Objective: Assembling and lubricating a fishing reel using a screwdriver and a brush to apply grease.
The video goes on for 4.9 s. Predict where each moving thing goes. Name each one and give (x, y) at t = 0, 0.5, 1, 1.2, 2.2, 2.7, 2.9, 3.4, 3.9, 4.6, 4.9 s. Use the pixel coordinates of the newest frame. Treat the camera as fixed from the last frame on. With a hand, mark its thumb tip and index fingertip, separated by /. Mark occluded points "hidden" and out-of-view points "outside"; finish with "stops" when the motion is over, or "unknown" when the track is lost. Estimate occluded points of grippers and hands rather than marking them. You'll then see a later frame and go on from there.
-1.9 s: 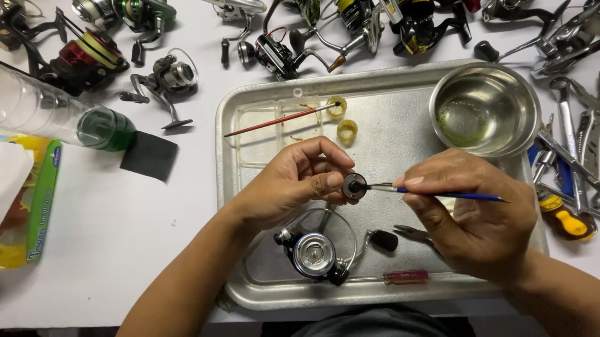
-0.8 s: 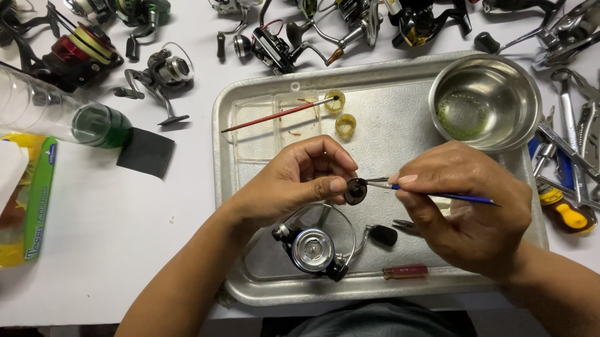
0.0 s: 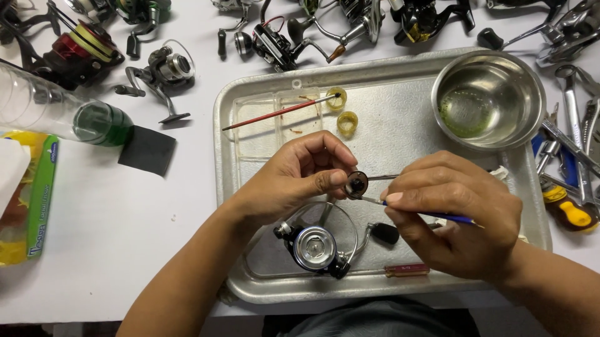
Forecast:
blue-handled paintbrush: (418, 211) (427, 213) (437, 198) (435, 203) (427, 210) (428, 212) (427, 215) (422, 223) (416, 229) (421, 226) (430, 213)
right hand: (390, 203)/(397, 199) (402, 200)/(409, 200) (406, 189)/(413, 188) (408, 194)/(412, 193) (399, 199)/(402, 196) (398, 203)/(400, 197) (395, 205)/(401, 204) (392, 213)/(397, 208) (392, 229)/(390, 216) (392, 218)/(394, 211) (401, 200)/(405, 195)

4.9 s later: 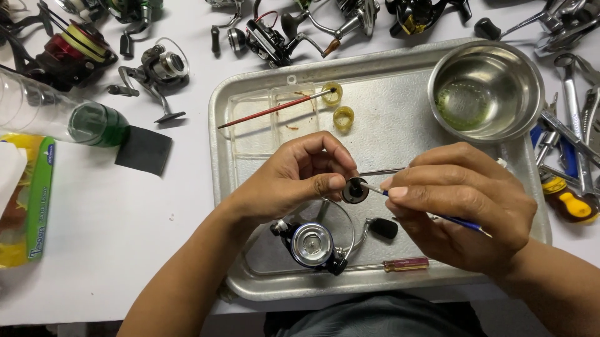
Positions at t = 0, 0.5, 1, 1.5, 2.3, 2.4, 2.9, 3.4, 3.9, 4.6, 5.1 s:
right hand: (395, 196)/(399, 191) (391, 205)/(395, 202) (400, 201)/(401, 196) (383, 208)/(389, 201) (394, 204)/(398, 200) (386, 211)/(392, 203) (398, 197)/(404, 195) (401, 192)/(404, 190) (390, 206)/(392, 199) (399, 196)/(405, 194) (393, 206)/(398, 203)

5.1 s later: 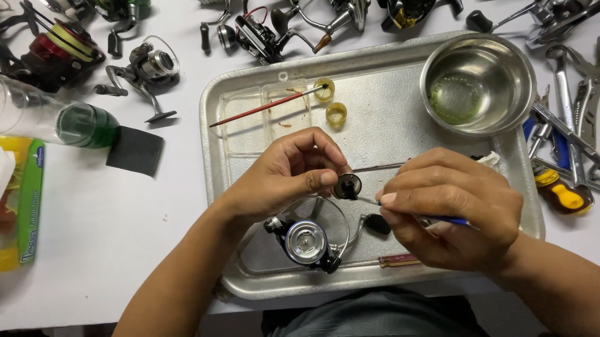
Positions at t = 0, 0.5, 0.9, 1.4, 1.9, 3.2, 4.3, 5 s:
small round dark reel gear: (348, 186) (348, 184) (349, 184) (350, 185) (348, 185) (336, 156) (333, 153) (327, 140)
blue-handled paintbrush: (414, 213) (422, 215) (441, 193) (435, 202) (421, 201) (559, 32) (495, 73) (493, 84)
left hand: (336, 178)/(341, 165) (336, 176)/(340, 164) (336, 176)/(341, 163) (337, 178)/(341, 163) (336, 179)/(340, 162) (320, 157)/(319, 140) (319, 162)/(318, 140) (312, 150)/(321, 126)
right hand: (384, 202)/(389, 198) (392, 203)/(399, 199) (411, 185)/(418, 183) (404, 191)/(409, 186) (391, 193)/(395, 188) (536, 42)/(556, 29) (538, 29)/outside (479, 93)/(488, 69)

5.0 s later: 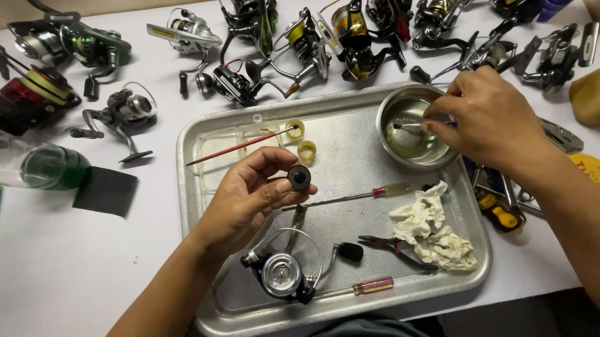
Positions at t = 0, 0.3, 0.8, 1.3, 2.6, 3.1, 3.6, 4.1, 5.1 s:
blue-handled paintbrush: (436, 124) (458, 105) (459, 106) (461, 100) (466, 103) (468, 102) (461, 99) (466, 97) (468, 91)
right hand: (426, 132)/(431, 112) (447, 108)/(458, 98) (464, 98)/(471, 113) (469, 93)/(467, 107) (476, 84)/(471, 108) (478, 87)/(477, 108) (454, 92)/(474, 105) (481, 82)/(484, 106) (469, 81)/(471, 98)

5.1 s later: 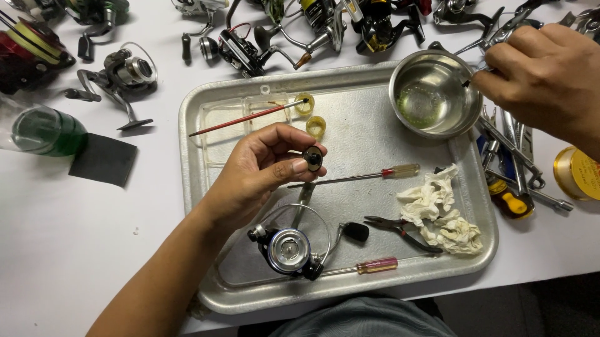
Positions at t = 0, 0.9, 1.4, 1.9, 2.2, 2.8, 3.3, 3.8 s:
small round dark reel gear: (313, 158) (315, 159) (316, 159) (314, 159) (315, 160) (317, 166) (320, 169) (321, 170)
blue-handled paintbrush: (493, 67) (483, 68) (487, 66) (492, 56) (490, 82) (431, 163) (396, 189) (393, 184)
left hand: (306, 167)/(311, 146) (307, 167)/(312, 146) (309, 167)/(313, 146) (305, 165)/(311, 147) (305, 162)/(309, 148) (304, 166)/(314, 155) (308, 172)/(314, 158) (310, 171)/(318, 158)
right hand: (496, 56)/(496, 75) (482, 53)/(493, 71) (497, 48)/(498, 74) (488, 49)/(492, 53) (494, 95)/(505, 71) (426, 171)/(466, 148) (374, 187)/(400, 185) (369, 181)/(394, 182)

